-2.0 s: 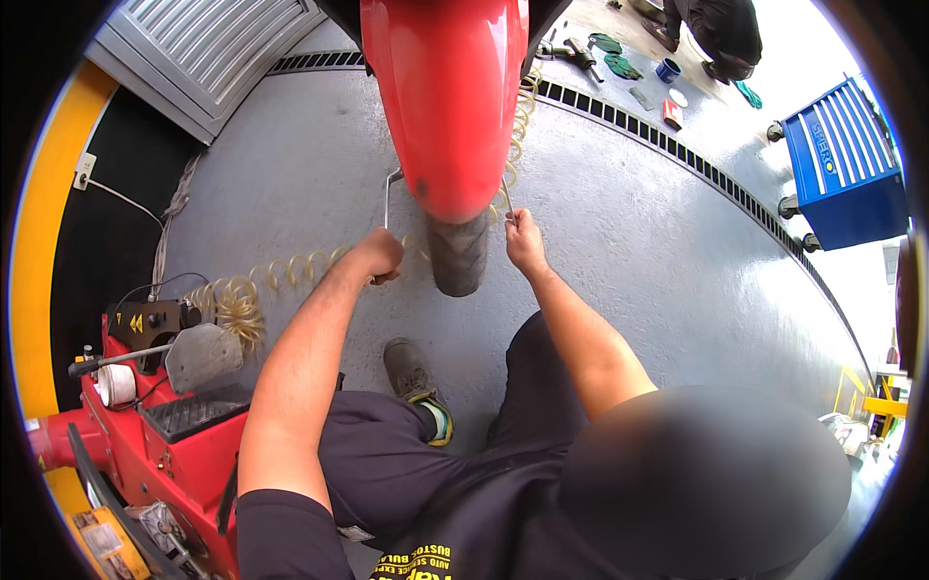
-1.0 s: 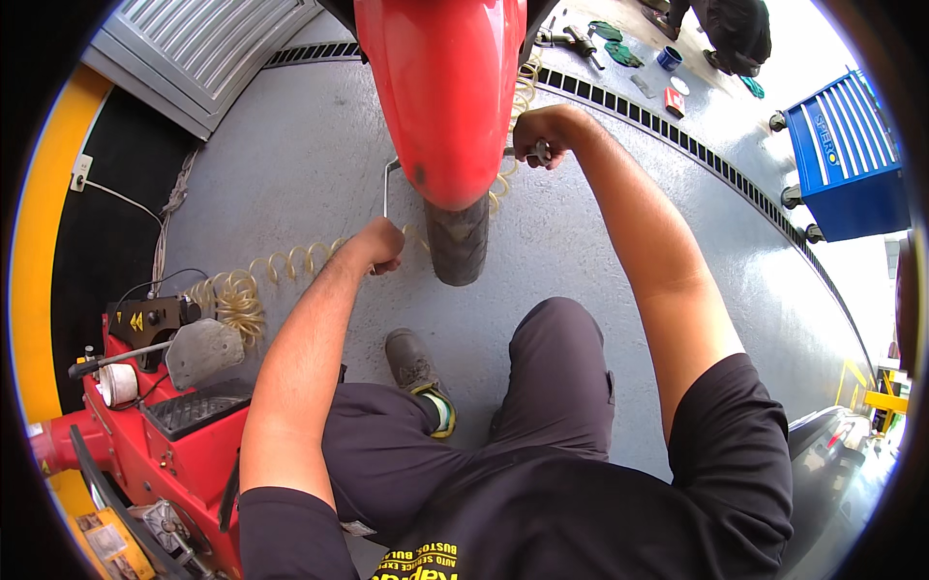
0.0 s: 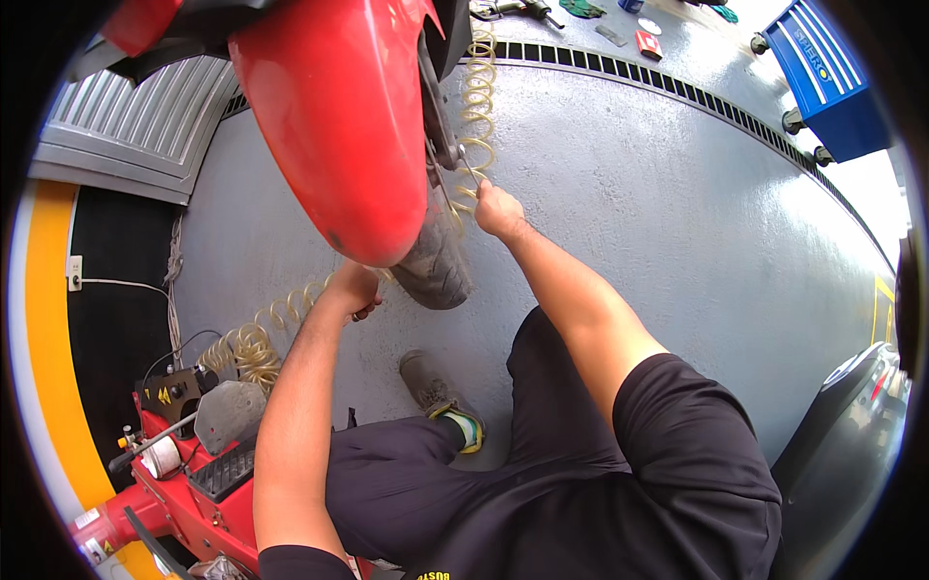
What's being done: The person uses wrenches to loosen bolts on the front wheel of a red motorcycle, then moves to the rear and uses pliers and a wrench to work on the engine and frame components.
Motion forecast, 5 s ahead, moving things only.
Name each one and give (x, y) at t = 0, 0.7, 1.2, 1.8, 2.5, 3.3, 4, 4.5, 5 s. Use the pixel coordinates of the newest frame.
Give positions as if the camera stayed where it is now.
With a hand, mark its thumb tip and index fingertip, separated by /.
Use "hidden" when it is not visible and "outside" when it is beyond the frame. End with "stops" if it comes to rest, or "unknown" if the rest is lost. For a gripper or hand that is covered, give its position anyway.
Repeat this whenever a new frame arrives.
silver combination wrench: (478, 180) (479, 182) (491, 175) (494, 161) (478, 169) (477, 192) (465, 176) (490, 185) (479, 150)
left hand: (371, 279)/(378, 268) (356, 281)/(362, 282) (358, 276)/(365, 286) (358, 277)/(363, 287) (365, 275)/(368, 286) (361, 279)/(365, 291) (361, 273)/(364, 287) (368, 266)/(373, 279) (367, 263)/(370, 274)
right hand: (485, 197)/(485, 192) (488, 208)/(486, 199) (498, 179)/(488, 186) (491, 165)/(489, 172) (477, 180)/(479, 180) (472, 196)/(475, 186) (463, 187)/(465, 180) (482, 181)/(491, 182) (470, 156)/(471, 159)

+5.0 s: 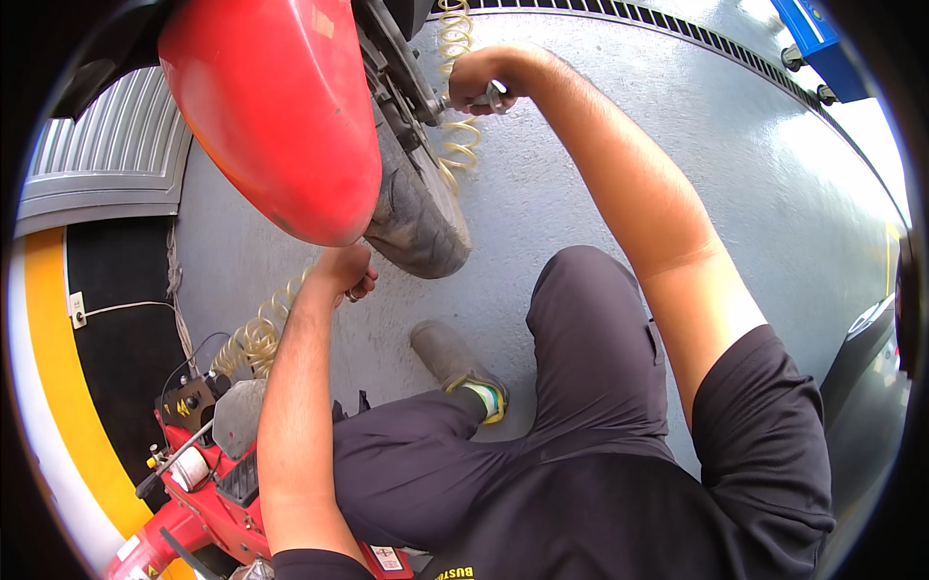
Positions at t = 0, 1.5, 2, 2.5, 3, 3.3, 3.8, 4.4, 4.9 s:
silver combination wrench: (473, 99) (469, 130) (477, 147) (466, 142) (479, 144) (497, 147) (475, 101) (471, 139) (505, 147)
silver offset ring wrench: hidden (339, 227) (247, 189) hidden hidden hidden hidden hidden hidden
small metal axle nut: (443, 103) (444, 103) (439, 106) (441, 122) (439, 123) (447, 109) (438, 99) (450, 114) (450, 114)
left hand: (367, 235)/(372, 246) (358, 251)/(361, 256) (248, 177)/(268, 171) (212, 108)/(225, 94) (209, 125)/(217, 117) (287, 215)/(294, 213) (378, 267)/(375, 262) (252, 132)/(252, 137) (320, 255)/(317, 225)
right hand: (463, 106)/(466, 109) (482, 154)/(479, 140) (472, 142)/(463, 150) (459, 146)/(461, 141) (478, 143)/(483, 142) (491, 140)/(500, 149) (474, 116)/(479, 122) (473, 138)/(477, 138) (507, 146)/(504, 143)

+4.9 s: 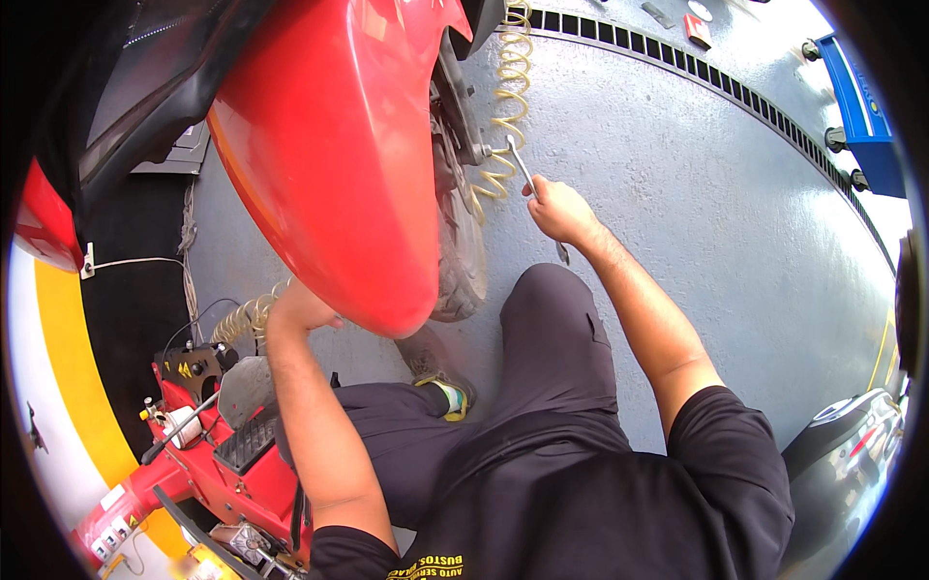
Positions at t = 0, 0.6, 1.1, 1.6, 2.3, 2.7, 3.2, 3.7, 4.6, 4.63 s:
silver combination wrench: (534, 193) (524, 193) (502, 168) (525, 195) (524, 229) (532, 234) (535, 219) (544, 226) (541, 159) (525, 173)
silver offset ring wrench: hidden hidden hidden hidden hidden (405, 225) (401, 233) (391, 239) (359, 231) (354, 240)
left hand: (349, 282)/(347, 248) (404, 268)/(398, 248) (324, 189)/(315, 172) (409, 266)/(402, 252) (406, 257)/(406, 248) (428, 245)/(428, 248) (406, 243)/(421, 248) (402, 246)/(408, 270) (361, 245)/(360, 265) (359, 252)/(359, 268)
right hand: (536, 194)/(534, 187) (519, 205)/(529, 204) (506, 170)/(506, 167) (522, 190)/(521, 191) (507, 197)/(508, 192) (511, 203)/(490, 190) (528, 194)/(506, 180) (529, 193)/(511, 177) (536, 169)/(541, 163) (531, 177)/(534, 170)

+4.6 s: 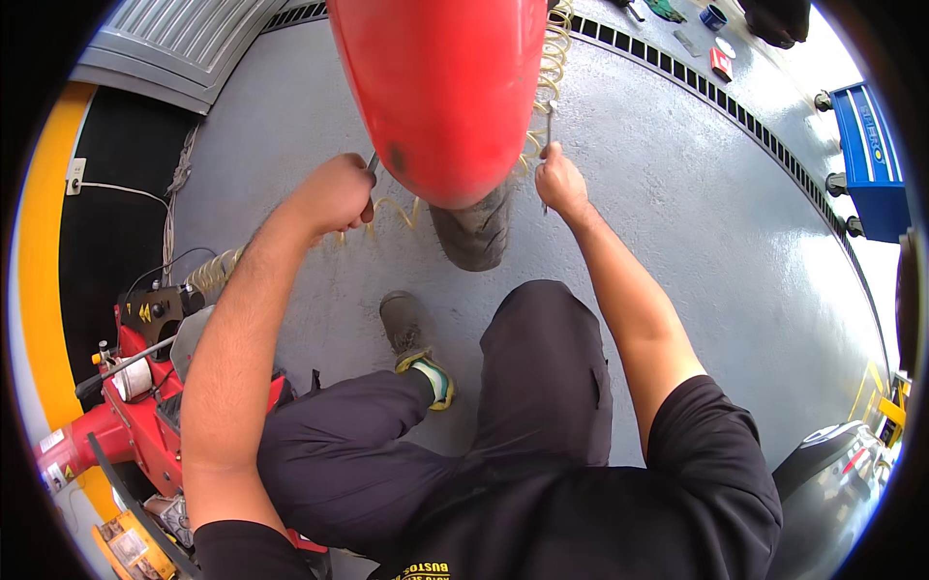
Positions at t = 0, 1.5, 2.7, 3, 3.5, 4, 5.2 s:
silver combination wrench: (547, 154) (555, 166) (563, 141) (561, 132) (557, 116) (552, 110) (547, 111)
silver offset ring wrench: (370, 167) (382, 212) (390, 189) (394, 191) (391, 254) (395, 222) hidden
left hand: (373, 180)/(368, 200) (388, 222)/(388, 220) (406, 211)/(401, 220) (403, 215)/(396, 211) (406, 220)/(408, 221) (417, 220)/(409, 216) (415, 226)/(416, 215)
right hand: (553, 157)/(556, 152) (557, 173)/(558, 168) (547, 144)/(549, 139) (509, 98)/(514, 110) (529, 107)/(525, 113) stops

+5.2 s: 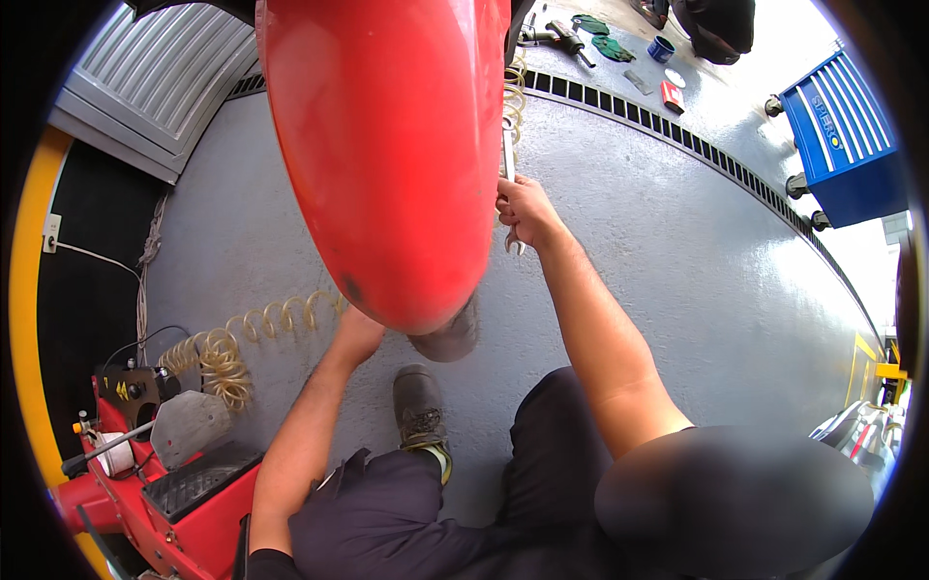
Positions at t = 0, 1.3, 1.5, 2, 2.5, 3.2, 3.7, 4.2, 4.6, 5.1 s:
silver combination wrench: (511, 181) (514, 186) (528, 189) (547, 294) (628, 319) (233, 440) (336, 538) hidden hidden hidden
silver offset ring wrench: hidden hidden hidden (367, 278) (321, 376) (207, 471) (289, 500) hidden hidden hidden
small metal axle nut: hidden (489, 182) (499, 189) (550, 242) (604, 306) (231, 513) hidden hidden hidden hidden
left hand: (387, 310)/(387, 298) (391, 311)/(391, 294) (392, 310)/(393, 299) (375, 284)/(385, 298) (328, 389)/(332, 402) (251, 506)/(251, 492) (336, 550)/(337, 551) unknown
right hand: (491, 179)/(492, 183) (492, 176)/(495, 181) (504, 183)/(506, 189) (528, 248)/(535, 246) (591, 346)/(585, 322) (256, 495)/(226, 466) outside/(349, 575) unknown

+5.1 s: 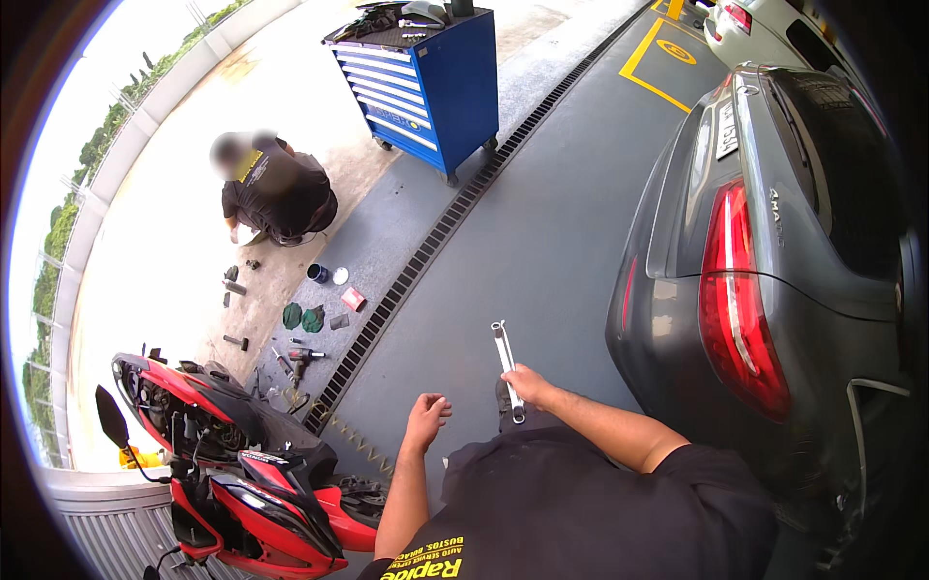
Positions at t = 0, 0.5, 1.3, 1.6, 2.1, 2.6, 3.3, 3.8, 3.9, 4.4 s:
silver combination wrench: (509, 368) (471, 109) (407, 30) stops
silver offset ring wrench: (507, 374) (474, 111) (410, 30) stops
left hand: (441, 404)/(441, 404) (409, 420)/(408, 423) (385, 117)/(386, 124) (394, 101)/(393, 106) (396, 172)/(392, 182) (409, 174)/(409, 185) (511, 163)/(516, 166) (463, 183)/(464, 193) (485, 195)/(489, 207) (476, 202)/(488, 212)
right hand: (502, 374)/(506, 379) (464, 126)/(470, 126) (418, 33)/(420, 31) (448, 21)/(448, 22) (467, 26)/(468, 23) (467, 55)/(471, 48) (473, 106)/(467, 110) (444, 162)/(437, 170) (459, 168)/(455, 175) (454, 138)/(454, 140)

